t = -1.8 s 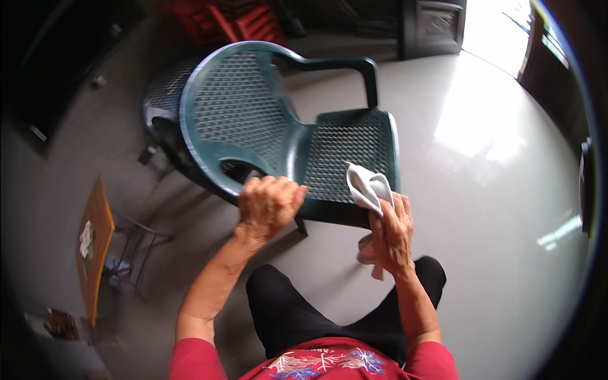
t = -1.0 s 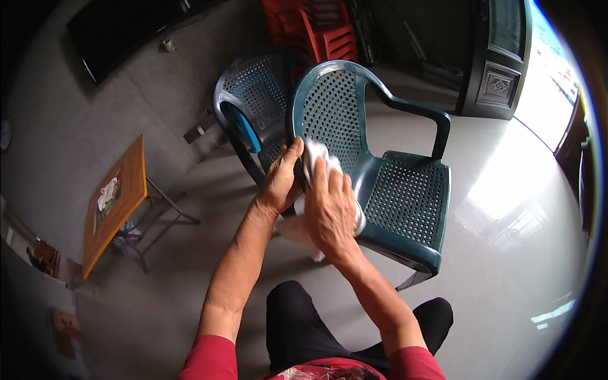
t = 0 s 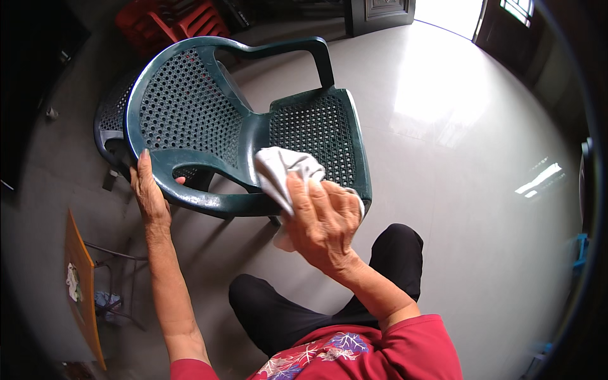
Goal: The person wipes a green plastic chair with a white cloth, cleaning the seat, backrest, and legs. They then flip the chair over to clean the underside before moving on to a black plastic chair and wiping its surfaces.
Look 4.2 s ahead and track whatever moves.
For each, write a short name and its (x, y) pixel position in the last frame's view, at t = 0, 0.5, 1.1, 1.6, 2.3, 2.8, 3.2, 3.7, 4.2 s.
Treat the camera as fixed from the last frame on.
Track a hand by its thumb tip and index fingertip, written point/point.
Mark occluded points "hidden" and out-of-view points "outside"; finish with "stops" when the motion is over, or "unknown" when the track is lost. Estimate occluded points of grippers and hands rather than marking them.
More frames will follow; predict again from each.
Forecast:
green plastic chair: (252, 138) (262, 137) (289, 139) (300, 134) (295, 136) (294, 134) (282, 134) (267, 157) (268, 153)
white cloth: (295, 176) (336, 221) (331, 244) (332, 243) (360, 190) (348, 227) (354, 181) (333, 240) (353, 194)
left hand: (143, 149)/(151, 150) (329, 227)/(291, 200) (317, 228)/(290, 198) (327, 226)/(293, 196) (323, 227)/(291, 198) (319, 225)/(288, 200) (319, 227)/(290, 200) (238, 295)/(219, 256) (218, 272)/(201, 244)
right hand: (293, 207)/(298, 174) (356, 220)/(351, 206) (346, 230)/(346, 227) (349, 228)/(346, 227) (365, 183)/(360, 186) (355, 211)/(349, 214) (346, 164)/(354, 165) (330, 223)/(330, 221) (356, 174)/(361, 176)

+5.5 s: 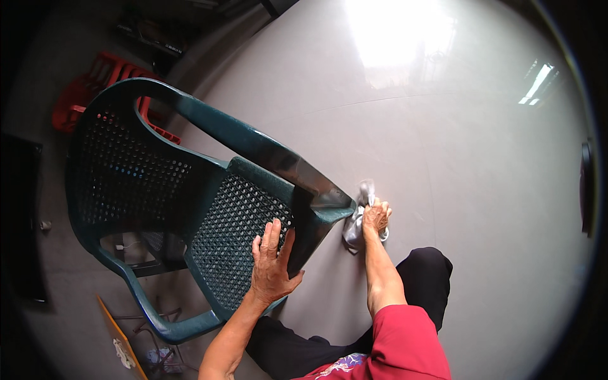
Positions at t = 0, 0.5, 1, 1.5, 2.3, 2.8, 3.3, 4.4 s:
green plastic chair: (204, 204) (204, 203) (199, 205) (189, 200) (195, 188) (193, 180) (190, 184) (196, 184)
white cloth: (360, 220) (357, 208) (348, 169) (321, 143) (275, 175) (255, 140) (301, 173) (318, 201)
left hand: (301, 272)/(290, 228) (301, 270)/(292, 227) (302, 269)/(296, 227) (299, 272)/(298, 230) (299, 234)/(271, 208) (295, 231)/(266, 203) (296, 233)/(264, 203) (290, 226)/(265, 203)
right hand: (369, 205)/(371, 204) (355, 201)/(352, 196) (334, 177)/(336, 172) (300, 153)/(308, 155) (261, 184)/(250, 162) (251, 138)/(239, 137) (297, 164)/(291, 164) (321, 205)/(313, 214)

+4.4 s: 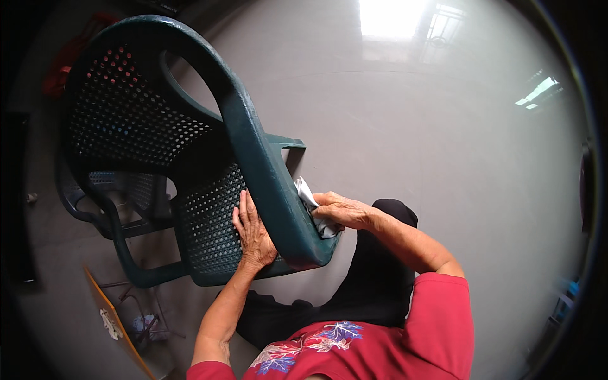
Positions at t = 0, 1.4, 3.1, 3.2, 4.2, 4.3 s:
green plastic chair: (199, 166) (187, 165) (142, 246) (181, 231) (229, 239) (225, 239)
white cloth: (313, 207) (268, 76) (263, 288) (261, 253) (260, 152) (250, 157)
left hand: (285, 222)/(264, 193) (305, 216)/(278, 182) (64, 254)/(86, 194) (132, 257)/(127, 228) (209, 289)/(201, 279) (210, 289)/(201, 280)
right hand: (316, 214)/(307, 216) (244, 80)/(259, 41) (257, 278)/(256, 284) (266, 294)/(262, 295) (241, 137)/(243, 130) (232, 144)/(233, 137)

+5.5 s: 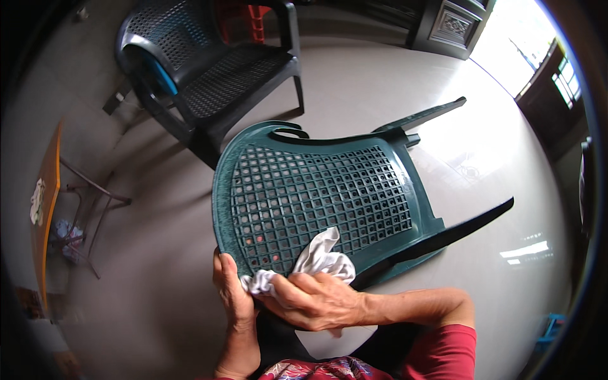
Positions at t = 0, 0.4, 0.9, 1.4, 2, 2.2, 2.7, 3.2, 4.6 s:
green plastic chair: (347, 209) (344, 219) (351, 216) (343, 223) (352, 222) (350, 226) (335, 223) (328, 235) (349, 224)
white cloth: (313, 264) (402, 181) (334, 248) (396, 232) (316, 268) (359, 214) (394, 167) (291, 174) (394, 156)
left hand: (219, 255)/(236, 241) (246, 256)/(236, 234) (244, 258)/(235, 238) (242, 261)/(233, 240) (253, 271)/(239, 247) (253, 272)/(241, 249) (262, 274)/(251, 255) (261, 270)/(252, 257) (248, 266)/(234, 244)
right hand: (293, 306)/(266, 295) (403, 166)/(398, 151) (316, 284)/(301, 267) (378, 258)/(380, 253) (309, 303)/(296, 281) (343, 232)/(335, 212) (385, 141)/(387, 141) (251, 152)/(251, 153) (387, 144)/(387, 145)

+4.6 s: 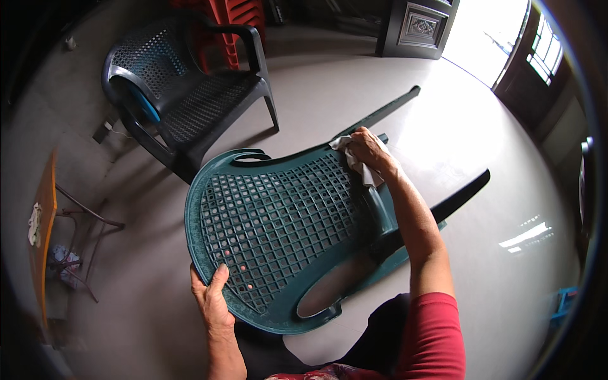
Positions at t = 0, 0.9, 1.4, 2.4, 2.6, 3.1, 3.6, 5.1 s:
white cloth: (359, 160) (431, 212) (420, 221) (432, 212) (388, 238) (473, 190) (424, 217) (387, 181)
left hand: (223, 268)/(211, 249) (215, 265)/(206, 248) (215, 264)/(207, 247) (211, 263)/(201, 244) (211, 263)/(204, 245) (215, 262)/(203, 242) (212, 264)/(199, 244) (197, 207)/(199, 196)
right hand: (351, 149)/(351, 150) (427, 209)/(434, 205) (424, 211)/(430, 209) (415, 234)/(436, 207) (381, 255)/(385, 238) (482, 186)/(483, 186) (399, 234)/(414, 221) (381, 189)/(380, 188)

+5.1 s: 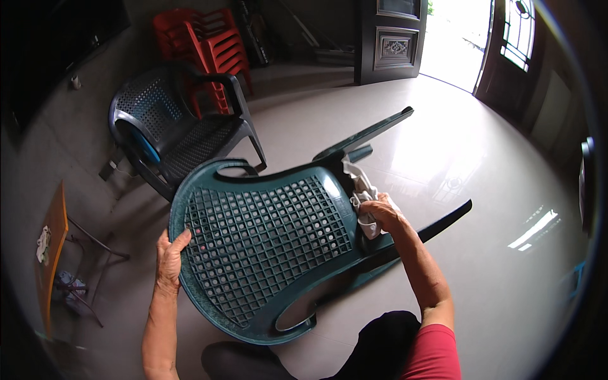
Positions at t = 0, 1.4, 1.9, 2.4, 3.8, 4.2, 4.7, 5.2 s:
green plastic chair: (296, 237) (320, 195) (322, 199) (327, 200) (314, 196) (314, 200) (312, 203) (310, 195)
white cloth: (366, 199) (409, 133) (376, 157) (440, 110) (342, 166) (275, 115) (263, 146) (212, 228)
left hand: (189, 232)/(192, 224) (199, 266)/(203, 269) (193, 268)/(200, 271) (202, 276)/(203, 277) (219, 278)/(216, 281) (220, 281)/(215, 281) (222, 283)/(218, 284) (217, 273)/(212, 268)
right hand: (360, 208)/(360, 207) (405, 144)/(416, 131) (398, 161)/(395, 149) (441, 123)/(444, 124) (347, 161)/(345, 156) (280, 123)/(280, 118) (262, 150)/(257, 126) (216, 268)/(197, 248)

